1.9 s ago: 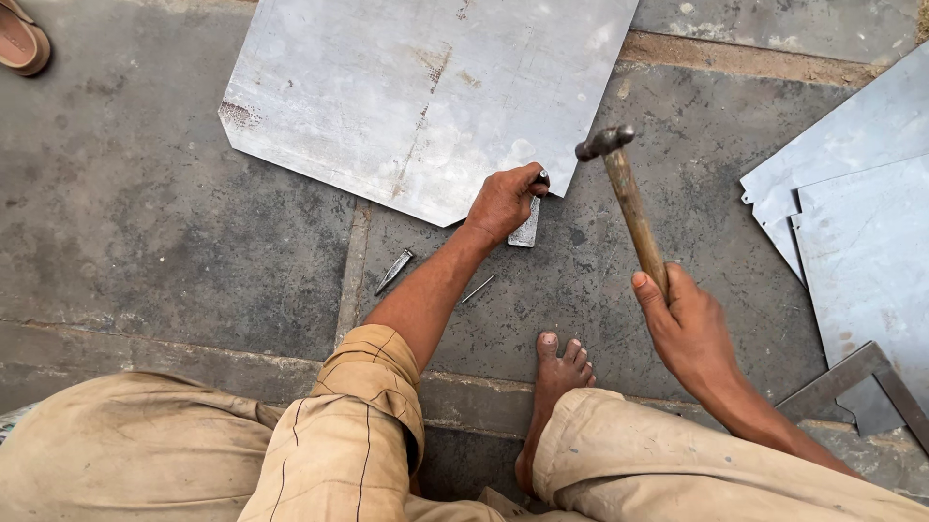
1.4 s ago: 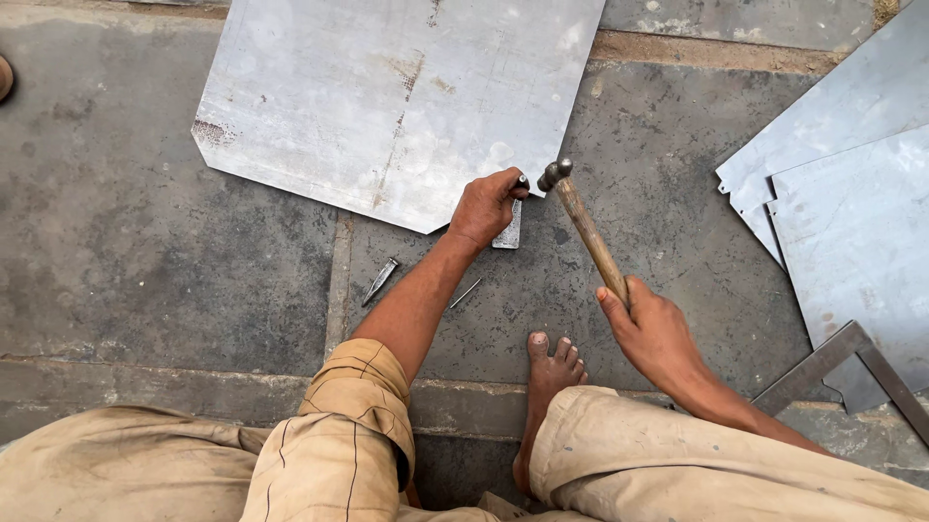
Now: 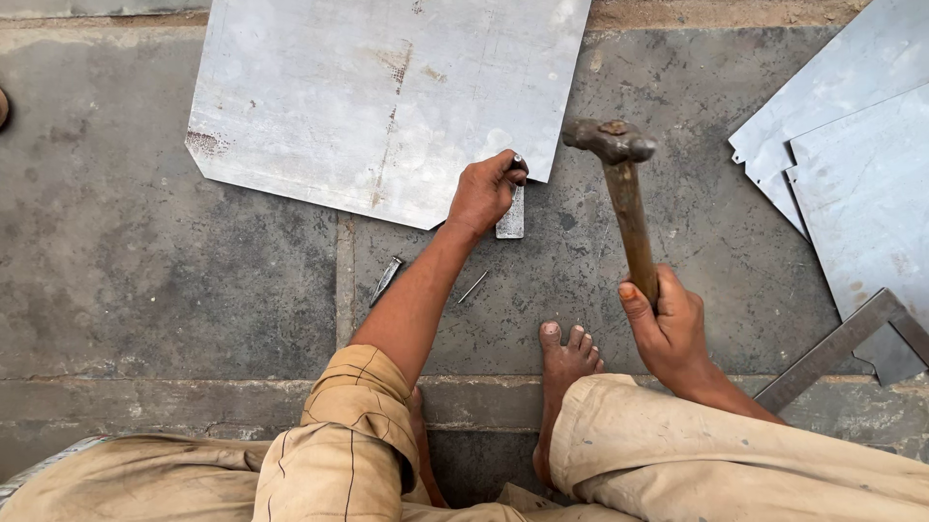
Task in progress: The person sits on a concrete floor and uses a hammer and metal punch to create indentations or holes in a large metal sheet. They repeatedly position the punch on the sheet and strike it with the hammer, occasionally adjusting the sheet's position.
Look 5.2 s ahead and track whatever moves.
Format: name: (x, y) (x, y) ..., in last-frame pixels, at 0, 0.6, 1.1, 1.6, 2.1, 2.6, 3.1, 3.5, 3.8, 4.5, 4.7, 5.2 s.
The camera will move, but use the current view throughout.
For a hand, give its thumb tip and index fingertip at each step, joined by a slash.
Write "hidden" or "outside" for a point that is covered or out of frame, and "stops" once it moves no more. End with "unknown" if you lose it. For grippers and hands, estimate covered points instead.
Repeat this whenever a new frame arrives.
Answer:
ball-peen hammer with wooden handle: (627, 210) (633, 258) (630, 259) (630, 256) (634, 265) (632, 263) (635, 276) (624, 262) (619, 252) (646, 267) stops
large metal sheet with notched corners: (385, 94) (385, 94) (385, 94) (385, 94) (385, 94) (385, 94) (433, 62) (427, 5) outside outside outside (446, 21)
long thin metal punch: (518, 164) (502, 133) (537, 134) (481, 216) (477, 218) (561, 274) stops
left hand: (513, 174)/(519, 176) (472, 127)/(483, 129) (490, 140)/(499, 156) (464, 207)/(467, 224) (456, 209)/(464, 222) (541, 253)/(509, 262) (581, 204)/(541, 131) (516, 168)/(496, 129) (492, 140)/(475, 125) outside (20, 49)/(6, 55) (409, 214)/(412, 213)
right hand: (624, 285)/(631, 288) (629, 297)/(624, 320) (626, 301)/(619, 322) (626, 302)/(619, 322) (629, 301)/(626, 327) (623, 303)/(625, 330) (621, 309)/(622, 338) (610, 301)/(613, 331) (593, 289)/(599, 322) (629, 289)/(654, 313) (603, 276)/(622, 273) (512, 330)/(504, 293)

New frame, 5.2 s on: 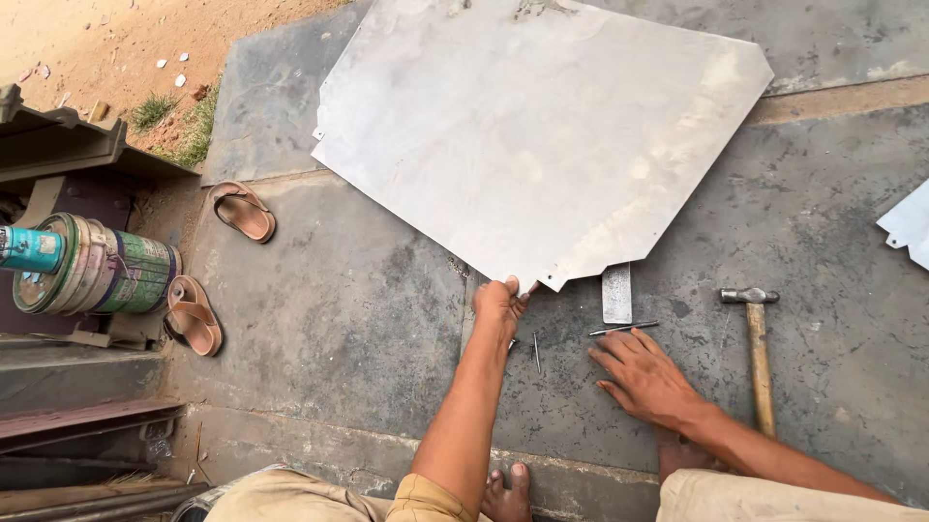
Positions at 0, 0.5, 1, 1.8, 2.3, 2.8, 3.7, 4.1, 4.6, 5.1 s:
ball-peen hammer with wooden handle: (759, 355) (759, 355) (759, 355) (737, 339) (739, 350) (733, 338) (636, 298) (652, 283) (682, 295) (687, 289)
large metal sheet with notched corners: (530, 130) (518, 168) (530, 213) (522, 235) stops
long thin metal punch: (624, 329) (610, 345) (623, 374) stops
short thick steel chisel: (490, 335) (490, 335) (490, 335) (493, 333) (566, 257) (575, 258) (586, 265) (586, 263) (567, 247) (579, 251)
left hand: (513, 273)/(516, 272) (543, 287)/(535, 294) (561, 277)/(552, 288) (497, 343)/(479, 331) (559, 241)/(566, 241) (582, 259)/(584, 251) (596, 266)/(591, 259) (597, 263)/(592, 261) (574, 253)/(576, 242) (593, 262)/(587, 252)
right hand: (602, 381)/(594, 345) (626, 355)/(622, 336) (677, 358)/(687, 337) (717, 364)/(749, 346) (722, 371)/(725, 399) (728, 370)/(740, 401) (668, 345)/(691, 346) (670, 338)/(698, 350) (693, 349)/(715, 374) (698, 344)/(726, 367)

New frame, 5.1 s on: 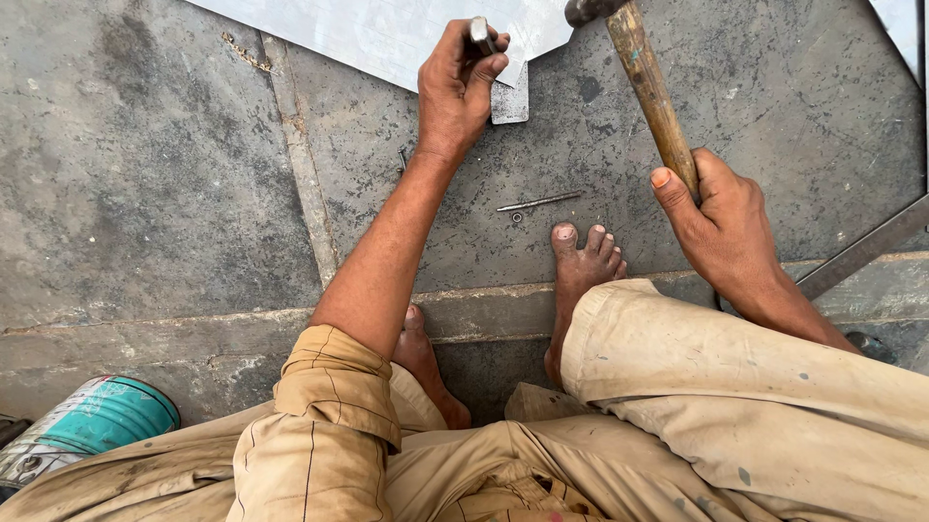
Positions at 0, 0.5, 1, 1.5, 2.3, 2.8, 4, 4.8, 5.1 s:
ball-peen hammer with wooden handle: (650, 94) (635, 86) (612, 120) (573, 130) (623, 175) (651, 186) stops
large metal sheet with notched corners: (392, 26) (392, 26) (392, 26) (392, 26) (392, 26) (392, 26) outside (452, 33) (449, 36)
short thick steel chisel: (482, 38) (496, 62) (451, 35) (443, 33) (432, 33) (351, 117) (443, 157) (452, 151) (454, 150)
flat rectangular steel block: (511, 100) (511, 100) (511, 100) (511, 100) (511, 100) (511, 100) (537, 141) (548, 130) (548, 130)
left hand: (505, 55)/(495, 37) (515, 73)/(502, 55) (460, 38)/(466, 19) (451, 40)/(456, 20) (430, 32)/(441, 17) (367, 98)/(385, 128) (466, 133)/(471, 146) (476, 129)/(483, 144) (481, 127)/(487, 142)
right hand: (658, 176)/(683, 200) (637, 184)/(670, 189) (624, 190)/(656, 204) (588, 190)/(618, 197) (638, 226)/(655, 240) (441, 224)/(408, 205) (523, 130)/(520, 122) (518, 180)/(516, 160) (553, 218)/(551, 208)

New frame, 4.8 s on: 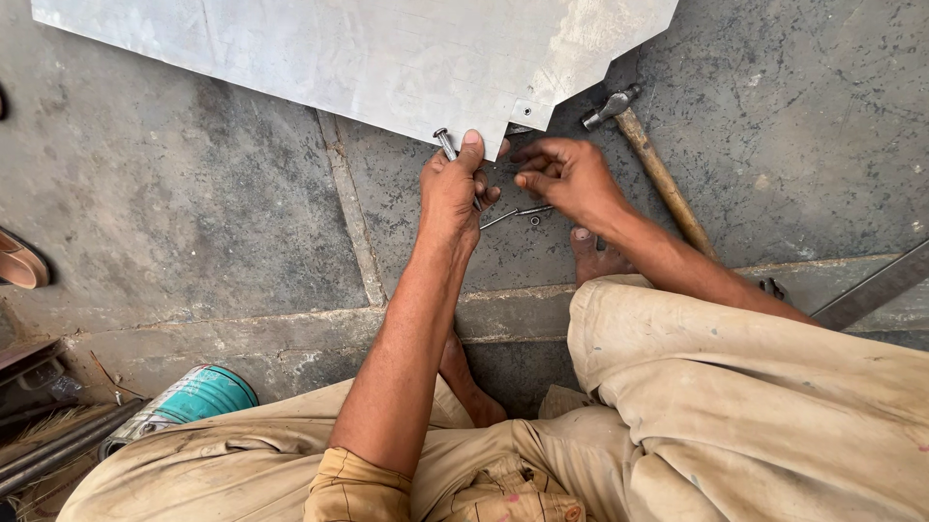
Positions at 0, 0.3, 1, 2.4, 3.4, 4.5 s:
ball-peen hammer with wooden handle: (655, 171) (655, 171) (655, 171) (610, 144) (615, 114) (705, 216)
large metal sheet with notched corners: (385, 55) (377, 56) (385, 32) (349, 96) (343, 91) (376, 69)
short thick steel chisel: (454, 157) (455, 155) (466, 146) (476, 144) (482, 147) (484, 143)
flat rectangular steel block: (518, 129) (518, 129) (518, 129) (518, 129) (518, 129) (553, 117)
left hand: (473, 135)/(483, 147) (476, 132)/(486, 145) (491, 123)/(502, 137) (499, 125)/(510, 132) (504, 128)/(514, 135) (511, 130)/(519, 134)
right hand: (524, 178)/(521, 160) (564, 212)/(561, 203) (554, 115)/(549, 108) (641, 156)/(642, 104) (639, 152)/(631, 88) (552, 120)/(541, 123)

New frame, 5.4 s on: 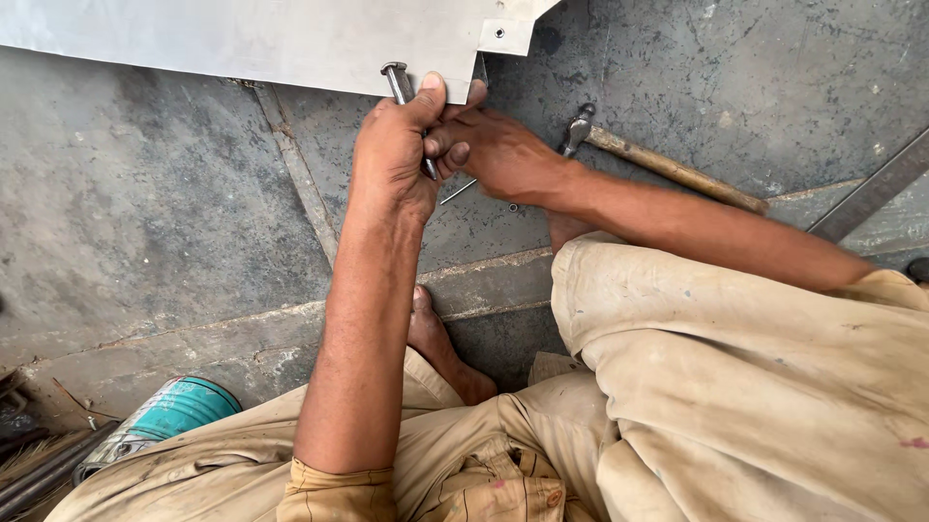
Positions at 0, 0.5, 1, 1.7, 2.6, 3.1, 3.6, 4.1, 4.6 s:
large metal sheet with notched corners: (276, 36) outside outside outside (322, 30) (323, 53) (333, 62) (284, 78) (284, 78)
short thick steel chisel: (409, 109) (414, 109) (418, 110) (422, 103) (407, 104) (414, 88) (420, 86) (436, 137) (451, 188)
flat rectangular steel block: (494, 75) (492, 78) (487, 76) hidden (448, 78) stops
left hand: (431, 74)/(452, 86) (436, 87)/(449, 95) (439, 87)/(452, 95) (443, 80)/(457, 89) (424, 85)/(432, 102) (432, 80)/(439, 103) (437, 79)/(443, 105) (462, 100)/(437, 90) (472, 52)/(459, 35)
right hand: (453, 154)/(447, 145) (496, 90)/(490, 85) (503, 75)/(496, 68) (514, 66)/(505, 56) (550, 95)/(545, 83) (463, 34)/(454, 34) (460, 39)/(452, 42) (462, 37)/(451, 32) (465, 37)/(474, 31)

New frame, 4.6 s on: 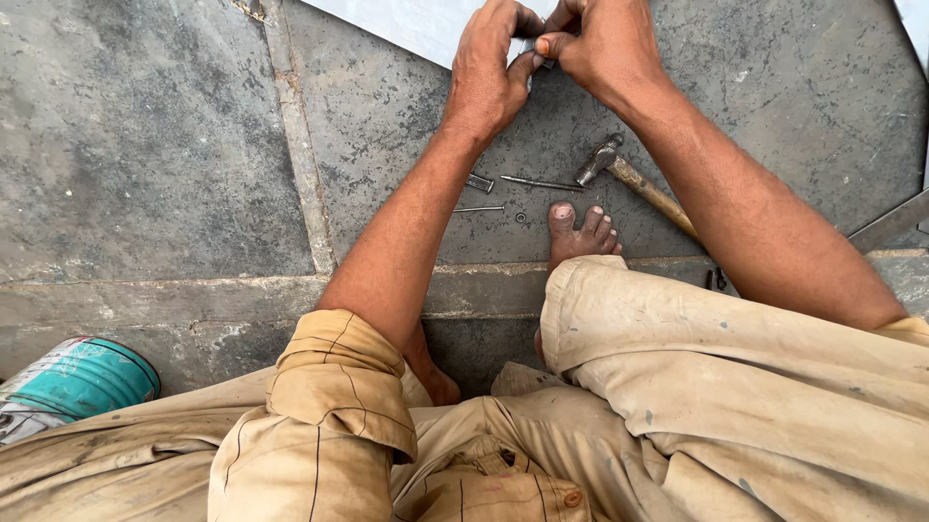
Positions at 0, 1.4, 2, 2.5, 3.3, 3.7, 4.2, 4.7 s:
ball-peen hammer with wooden handle: (649, 193) (649, 193) (649, 193) (649, 193) (649, 193) (673, 204) (677, 206) (662, 208)
large metal sheet with notched corners: (414, 20) (471, 16) (463, 17) (469, 20) (439, 17) stops
flat rectangular steel block: (520, 55) (528, 84) (522, 83) (521, 88) stops
left hand: (538, 56)/(535, 35) (475, 77)/(462, 85) (450, 61)/(439, 68) (447, 64)/(437, 70) (516, 55)/(533, 37) (519, 59)/(536, 50) (507, 59)/(526, 59) (500, 61)/(521, 59)
right hand: (535, 39)/(544, 36) (525, 88)/(540, 87) (539, 72)/(544, 82) (532, 77)/(543, 90) (571, 123)/(579, 121) (653, 189)/(668, 187) (651, 214)/(683, 201) (653, 235)/(680, 223)

